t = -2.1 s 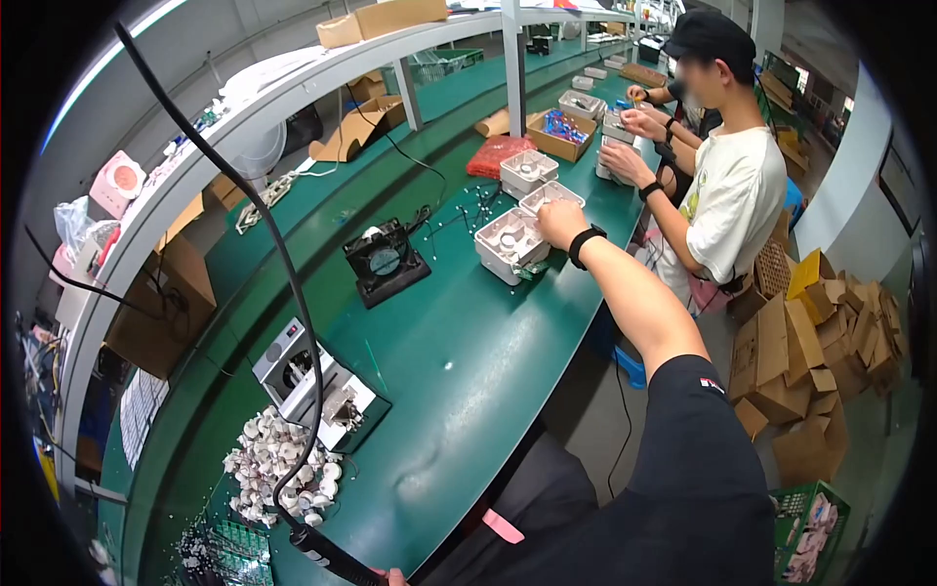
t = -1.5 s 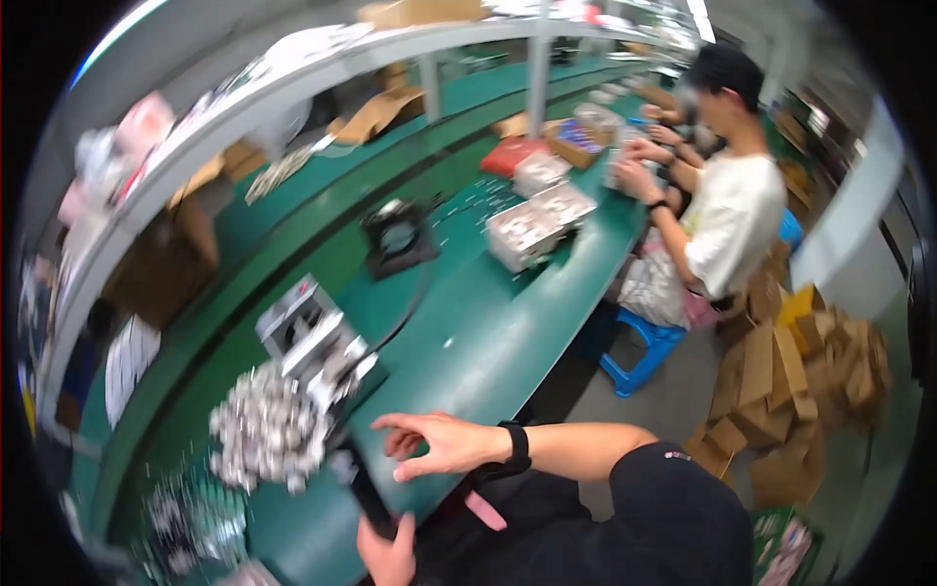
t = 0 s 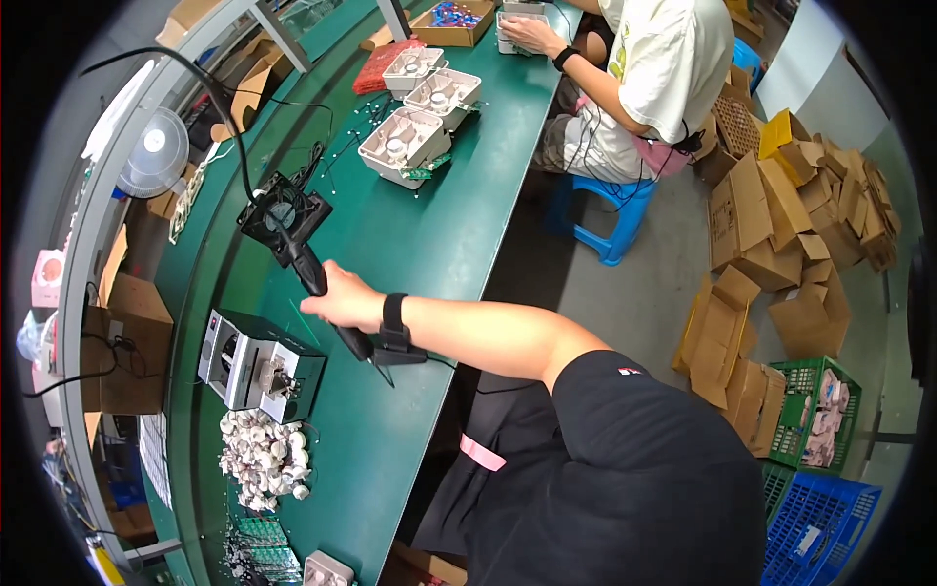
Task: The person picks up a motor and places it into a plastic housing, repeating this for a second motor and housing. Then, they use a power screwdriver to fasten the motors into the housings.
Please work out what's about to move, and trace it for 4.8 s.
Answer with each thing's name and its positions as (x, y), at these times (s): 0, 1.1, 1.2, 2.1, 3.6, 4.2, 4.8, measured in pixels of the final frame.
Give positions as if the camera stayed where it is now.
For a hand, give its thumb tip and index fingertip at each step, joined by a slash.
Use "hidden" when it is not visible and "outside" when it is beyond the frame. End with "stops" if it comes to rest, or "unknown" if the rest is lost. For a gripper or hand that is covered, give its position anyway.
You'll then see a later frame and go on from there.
black corded power screwdriver: (325, 293) (315, 335) stops
white plastic housing with circuit board: (328, 571) (328, 571) (328, 571) (316, 522) (346, 477) stops
white plastic housing with circuit board: hidden outside outside outside (320, 571) stops
left hand: outside (314, 575)/(312, 583) outside (343, 568)/(331, 565) outside (296, 546)/(291, 546) (444, 107)/(422, 79)
right hand: (301, 308)/(318, 286) (409, 280)/(397, 257) (415, 306)/(402, 287) (376, 453)/(361, 428) (366, 439)/(367, 427) (436, 352)/(437, 343) (569, 204)/(574, 203)

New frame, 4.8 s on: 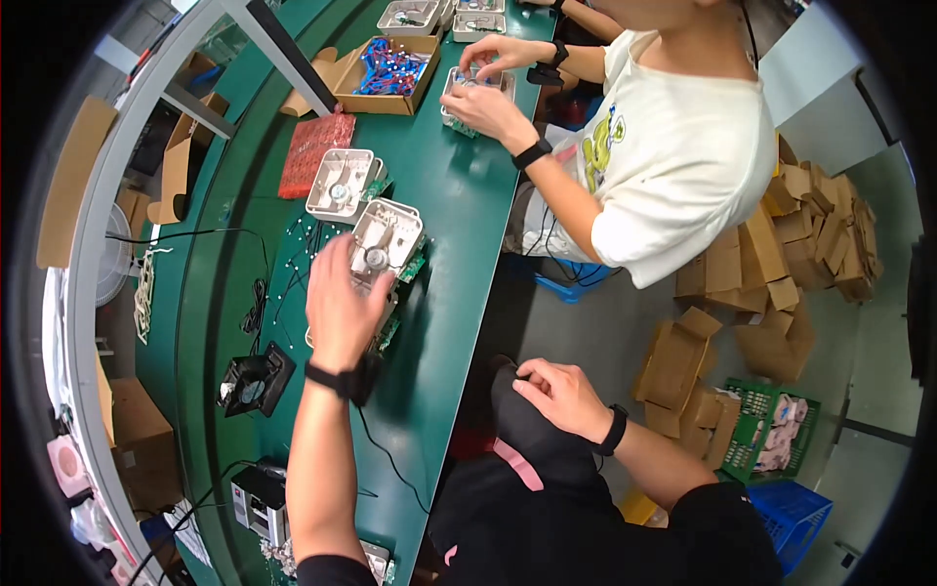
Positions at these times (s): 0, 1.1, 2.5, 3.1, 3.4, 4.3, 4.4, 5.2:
white plastic housing with fitted motor: (385, 239) (388, 232) (309, 214) (363, 447) (429, 498) (447, 487) (446, 490) (427, 462)
left hand: (382, 278)/(350, 241) (393, 282)/(364, 206) (331, 266)/(275, 193) (397, 486)/(306, 412) (452, 517)/(393, 449) unknown
right hand: (519, 387)/(524, 378) (613, 380)/(618, 368) (391, 303)/(408, 300) (447, 371)/(445, 322) (441, 420)/(423, 389) (451, 412)/(463, 394) (453, 415)/(464, 399) (488, 397)/(496, 383)

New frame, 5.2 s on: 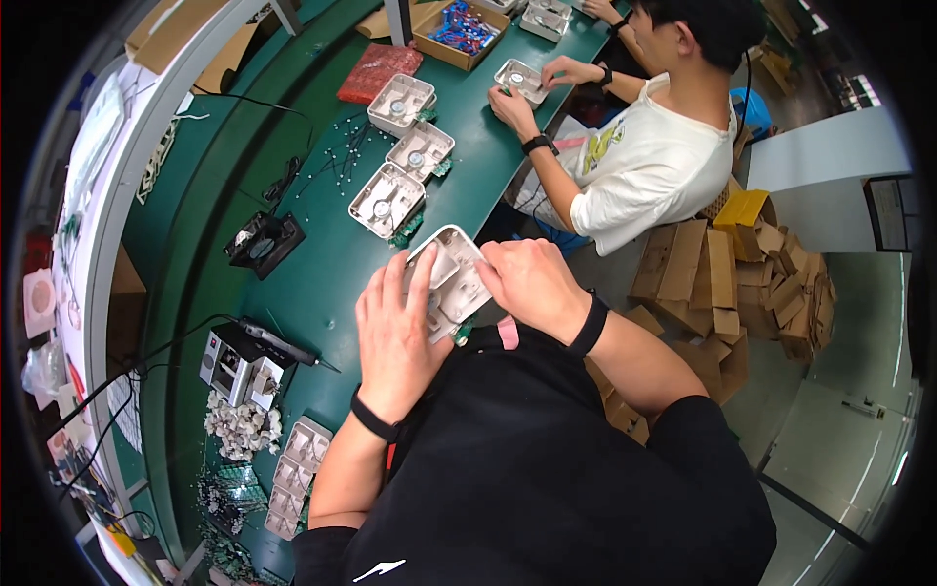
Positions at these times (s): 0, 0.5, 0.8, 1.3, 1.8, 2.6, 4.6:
white plastic housing with fitted motor: (447, 281) (467, 133) (429, 147) (422, 150) stops
left hand: (441, 333)/(433, 246) (375, 360)/(323, 314) (371, 432)/(318, 413) (380, 443)/(334, 427) (326, 451)/(310, 442) (274, 453)/(259, 450) (267, 407)/(252, 402)
right hand: (485, 267)/(492, 260) (498, 106)/(501, 110) (464, 135)/(475, 138) (460, 144)/(467, 139) (387, 299)/(391, 298) (286, 424)/(280, 418) (258, 399)/(255, 391)

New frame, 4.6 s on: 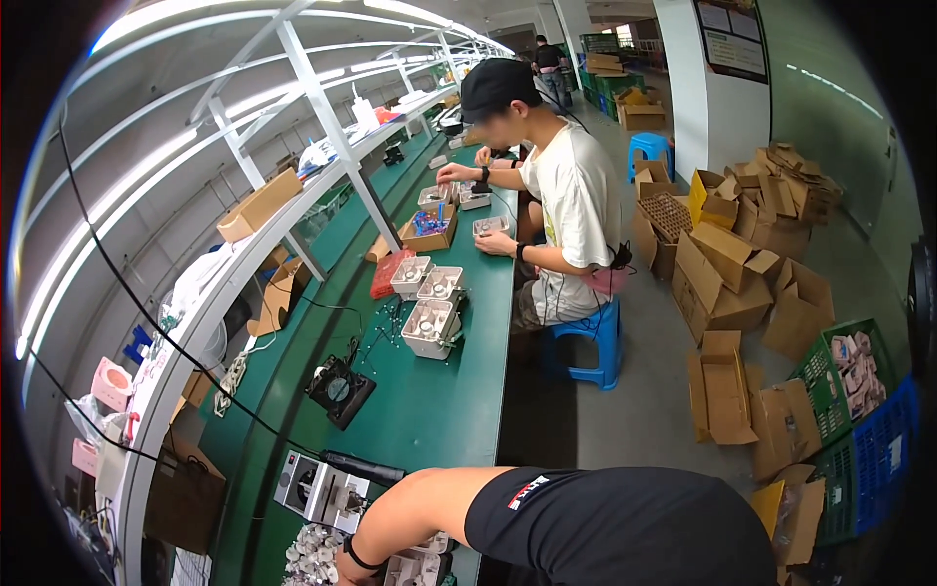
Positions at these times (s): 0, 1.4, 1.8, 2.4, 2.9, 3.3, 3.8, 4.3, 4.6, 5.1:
small white and silver wired motor: hidden (362, 547) (433, 555) (462, 568) (471, 572) (423, 529) stops
small white and silver wired motor: hidden (399, 568) (457, 574) outside outside (481, 580) outside (463, 584) (463, 585) outside
small white and silver wired motor: hidden (425, 582) outside outside outside outside outside outside outside outside
left hand: (365, 578)/(347, 576) (362, 575)/(377, 550) (432, 564)/(445, 552) (469, 576)/(474, 560) (476, 572)/(491, 552) outside/(477, 569) outside/(481, 577) outside/(465, 575) outside/(462, 584) outside/(457, 585)
right hand: (355, 578)/(352, 571) (380, 566)/(351, 557) (451, 563)/(419, 557) (482, 581)/(458, 571) (492, 571)/(469, 569) (444, 523)/(426, 525) (442, 523)/(429, 526) (479, 577)/(447, 577) (476, 583)/(445, 584) outside

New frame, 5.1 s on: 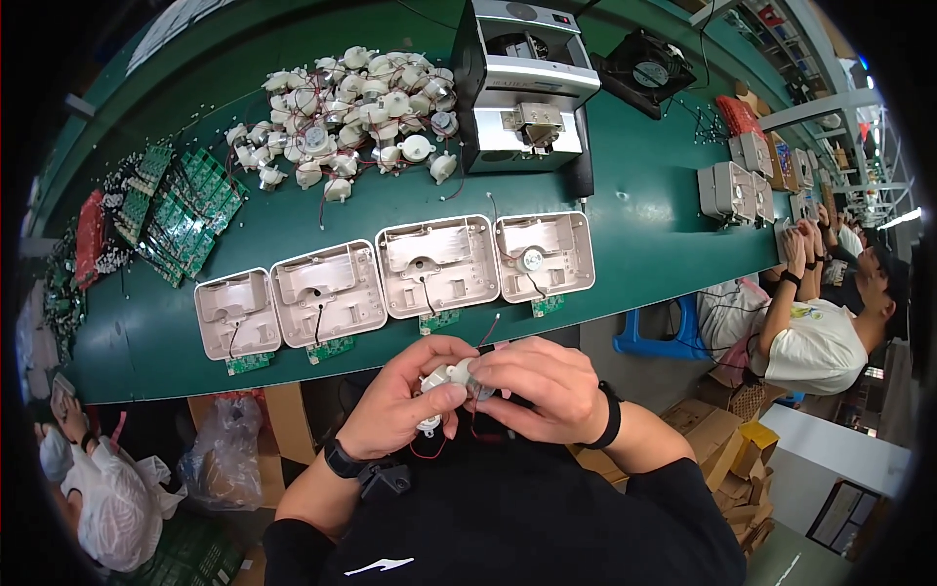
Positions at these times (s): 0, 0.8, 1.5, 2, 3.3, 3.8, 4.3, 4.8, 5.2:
small white and silver wired motor: (477, 379) (426, 270) stops
small white and silver wired motor: (438, 381) (394, 382) (395, 382) (372, 398) (297, 310) (312, 300) stops
small white and silver wired motor: (429, 420) (359, 397) (348, 402) (331, 435) (256, 391) (293, 383) (227, 327) stops
left hand: (459, 391)/(470, 349) (385, 398)/(398, 360) (409, 401)/(376, 368) (367, 407)/(340, 406) (254, 397)/(245, 355) (313, 395)/(299, 365) (237, 341)/(227, 320) (237, 336)/(222, 296) (217, 347)/(193, 306)
right hand: (482, 399)/(485, 373) (447, 295)/(423, 274) (394, 400)/(389, 377) (372, 395)/(372, 400) (274, 343)/(268, 307) (290, 430)/(271, 415) (458, 327)/(427, 271) (622, 129)/(623, 131) (590, 102)/(578, 112)

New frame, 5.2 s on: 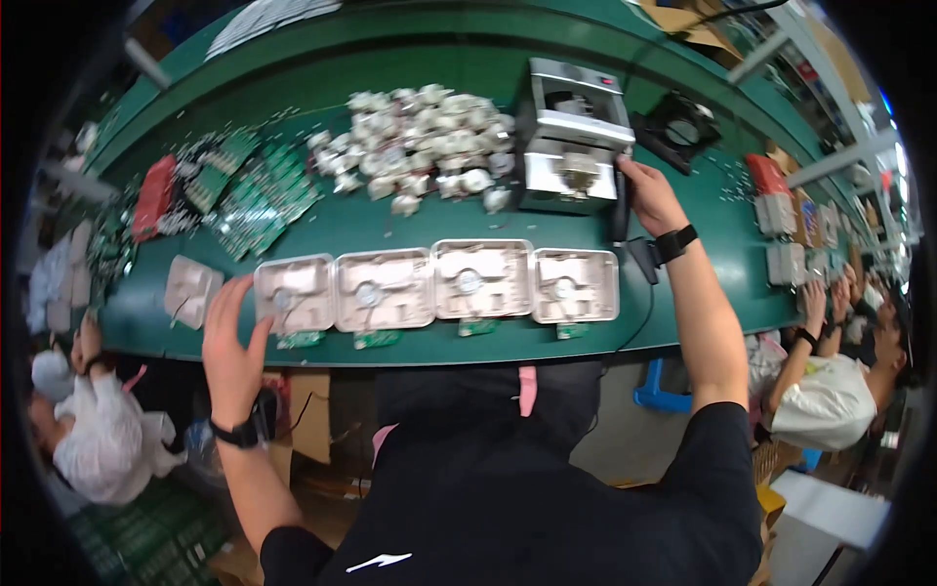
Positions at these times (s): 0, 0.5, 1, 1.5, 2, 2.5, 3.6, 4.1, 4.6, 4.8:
black corded power screwdriver: (621, 198) (749, 146) (701, 172) (687, 262) (666, 258) (742, 331) (743, 171) (673, 251) (637, 251) (627, 256)
left hand: (266, 322)/(253, 280) (470, 346)/(480, 308) (538, 330)/(565, 288) (538, 318)/(562, 285) (541, 319)/(564, 284) (551, 149)/(574, 114) (518, 285)/(520, 255) (526, 330)/(533, 267) (536, 322)/(543, 254) (537, 321)/(544, 254)
right hand: (621, 154)/(610, 163) (697, 98)/(691, 97) (663, 143)/(662, 145) (649, 249)/(665, 232) (616, 248)/(641, 231) (715, 317)/(730, 292) (655, 122)/(659, 120) (634, 241)/(648, 217) (594, 243)/(614, 225) (580, 249)/(604, 228)

